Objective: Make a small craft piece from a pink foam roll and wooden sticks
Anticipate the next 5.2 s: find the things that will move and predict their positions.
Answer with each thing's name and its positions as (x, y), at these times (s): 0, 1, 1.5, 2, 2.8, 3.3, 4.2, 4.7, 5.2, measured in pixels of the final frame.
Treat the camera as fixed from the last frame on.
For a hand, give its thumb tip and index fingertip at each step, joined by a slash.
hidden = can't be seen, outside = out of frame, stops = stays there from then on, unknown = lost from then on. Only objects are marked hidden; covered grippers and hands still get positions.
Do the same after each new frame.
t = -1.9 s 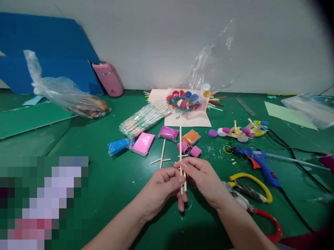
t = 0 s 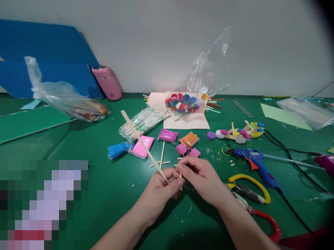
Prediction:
scissors with red and yellow handles: (245, 201) (236, 197) (237, 196) (220, 184) (204, 175) (201, 176) (200, 176) (219, 162) (216, 157)
long wooden stick: (146, 147) (137, 145) (130, 146) (138, 141) (137, 143) (138, 143) (141, 143) (136, 143) (135, 148)
short wooden stick piece: (180, 174) (172, 165) (167, 159) (174, 153) (171, 154) (171, 154) (172, 155) (176, 157) (181, 161)
left hand: (181, 178)/(179, 184) (170, 161)/(175, 166) (164, 154)/(170, 158) (173, 150)/(178, 153) (168, 153)/(167, 166) (168, 153)/(166, 167) (165, 152)/(163, 167) (175, 154)/(179, 161) (183, 161)/(184, 165)
right hand: (175, 165)/(174, 173) (254, 209)/(241, 183) (254, 208)/(237, 184) (209, 197)/(212, 174) (195, 183)/(204, 168) (193, 186)/(200, 168) (191, 181)/(198, 175) (192, 168)/(197, 167) (184, 165)/(192, 165)

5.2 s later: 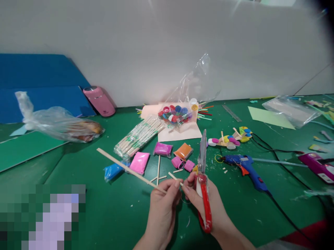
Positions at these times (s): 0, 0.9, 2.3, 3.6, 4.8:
scissors with red and yellow handles: (202, 181) (206, 180) (205, 169) (201, 171) (198, 170)
long wooden stick: (131, 172) (172, 164) (190, 165) stops
short wooden stick piece: (176, 179) (193, 197) (187, 193) stops
left hand: (178, 179)/(179, 182) (192, 192)/(188, 203) (185, 185)/(191, 195) (187, 185)/(191, 195) (186, 186)/(190, 192)
right hand: (178, 183)/(186, 182) (184, 183)/(188, 176) (184, 178)/(188, 169) (182, 179)/(187, 172) (179, 182)/(185, 173)

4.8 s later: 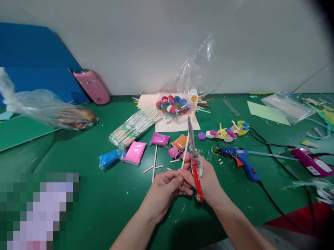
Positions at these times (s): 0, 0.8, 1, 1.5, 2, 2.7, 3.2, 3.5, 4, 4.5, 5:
scissors with red and yellow handles: (195, 160) (214, 181) (215, 183) (215, 189) (222, 191) (227, 196) (224, 197) (226, 184) (218, 187) (209, 190) (208, 194)
long wooden stick: (185, 153) (174, 143) (180, 143) (189, 149) (191, 152) (197, 154) (196, 154) (202, 145) (198, 142) (193, 143) (193, 148)
short wooden stick piece: (181, 181) (174, 172) (176, 174) (180, 180) (183, 182) (188, 184) (185, 183) (177, 179) hidden hidden hidden
left hand: (182, 174)/(186, 180) (172, 167)/(176, 168) (175, 170)/(178, 172) (181, 175)/(183, 179) (185, 176)/(188, 179) (190, 179)/(194, 184) (189, 178)/(189, 187) (178, 177)/(179, 183) (179, 166)/(177, 165) (173, 166)/(176, 169) (171, 171)/(177, 173)
right hand: (175, 171)/(181, 162) (205, 189)/(210, 178) (206, 191)/(211, 180) (206, 198)/(208, 184) (214, 203)/(210, 194) (218, 208)/(214, 200) (213, 209)/(216, 204) (214, 195)/(220, 193) (204, 196)/(210, 192) (197, 201)/(204, 197) (199, 213)/(200, 202)

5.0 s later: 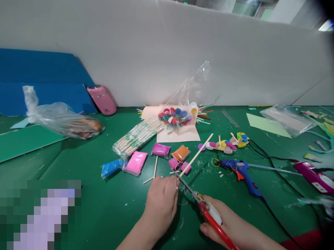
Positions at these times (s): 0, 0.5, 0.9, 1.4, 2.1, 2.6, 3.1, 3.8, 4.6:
scissors with red and yellow handles: (208, 208) (210, 214) (209, 212) (208, 212) (208, 212) (210, 214) (222, 202) (227, 204) (227, 204)
long wooden stick: (193, 160) (200, 162) (198, 162) (196, 160) (196, 160) (199, 161) (196, 157) (207, 179) (216, 176)
short wooden stick piece: hidden (172, 183) (168, 183) (167, 182) (168, 184) (168, 182) (165, 179) (167, 180) (168, 180)
left hand: (171, 183)/(177, 185) (176, 180)/(179, 192) (175, 178)/(174, 191) (172, 176)/(171, 188) (174, 178)/(174, 186) (173, 177)/(172, 187) (172, 174)/(173, 182) (180, 185)/(179, 193) (176, 178)/(176, 184)
right hand: (199, 230)/(200, 218) (198, 226)/(198, 215) (196, 223)/(196, 210) (195, 221)/(196, 210) (195, 222)/(196, 211) (197, 223)/(198, 209) (227, 209)/(221, 187) (187, 183)/(189, 184) (190, 174)/(191, 178)

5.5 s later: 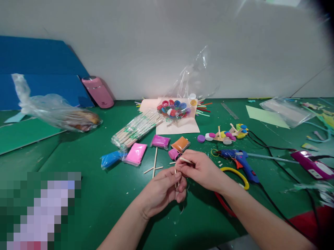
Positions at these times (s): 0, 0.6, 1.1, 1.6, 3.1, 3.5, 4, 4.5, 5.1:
long wooden stick: (189, 161) (189, 162) (192, 157) (192, 156) (192, 156) (192, 159) (204, 163) (197, 156) (186, 150)
short wooden stick piece: (176, 176) (175, 175) (177, 176) (175, 173) (175, 171) (177, 173) (171, 164) (180, 172) (175, 165)
short wooden stick piece: hidden hidden (179, 177) (177, 173) (177, 171) (178, 174) (173, 163) (182, 172) (177, 165)
left hand: (179, 172)/(178, 180) (181, 175)/(176, 182) (177, 166)/(181, 174) (176, 165)/(180, 169) (175, 164)/(178, 168) (178, 167)/(181, 171) (173, 160)/(175, 165) (185, 172)/(184, 179) (176, 163)/(179, 165)
right hand: (176, 165)/(175, 171) (173, 168)/(173, 171) (174, 160)/(176, 165) (176, 156)/(174, 162) (176, 156)/(175, 168) (173, 160)/(173, 166) (187, 162)/(180, 163) (178, 167)/(172, 160) (178, 151)/(176, 158)

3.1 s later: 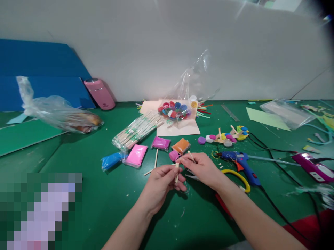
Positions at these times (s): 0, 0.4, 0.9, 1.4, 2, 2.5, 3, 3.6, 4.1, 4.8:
long wooden stick: (193, 158) (192, 161) (205, 165) (198, 159) (187, 152) (183, 155) (184, 156) (201, 158) (198, 164) (190, 163)
short wooden stick piece: (176, 174) (178, 175) (172, 166) (181, 174) (175, 167) (176, 169) (175, 169) hidden hidden hidden
short wooden stick piece: (178, 174) (179, 176) (174, 165) (183, 174) (178, 167) (177, 169) (177, 169) (172, 190) (169, 196) (174, 193)
left hand: (176, 166)/(179, 170) (179, 169)/(182, 173) (174, 162)/(176, 167) (185, 174)/(185, 181) (177, 165)/(179, 167) (178, 166)/(181, 168) (176, 165)/(182, 169) (166, 187)/(165, 194) (167, 202)/(168, 193) (185, 175)/(187, 185)
right hand: (177, 158)/(176, 170) (174, 162)/(174, 168) (188, 164)/(181, 165) (179, 169)/(173, 162) (179, 153)/(177, 160) (176, 159)/(175, 168) (176, 159)/(177, 165) (190, 166)/(189, 170) (187, 174)/(187, 177) (182, 168)/(183, 177)

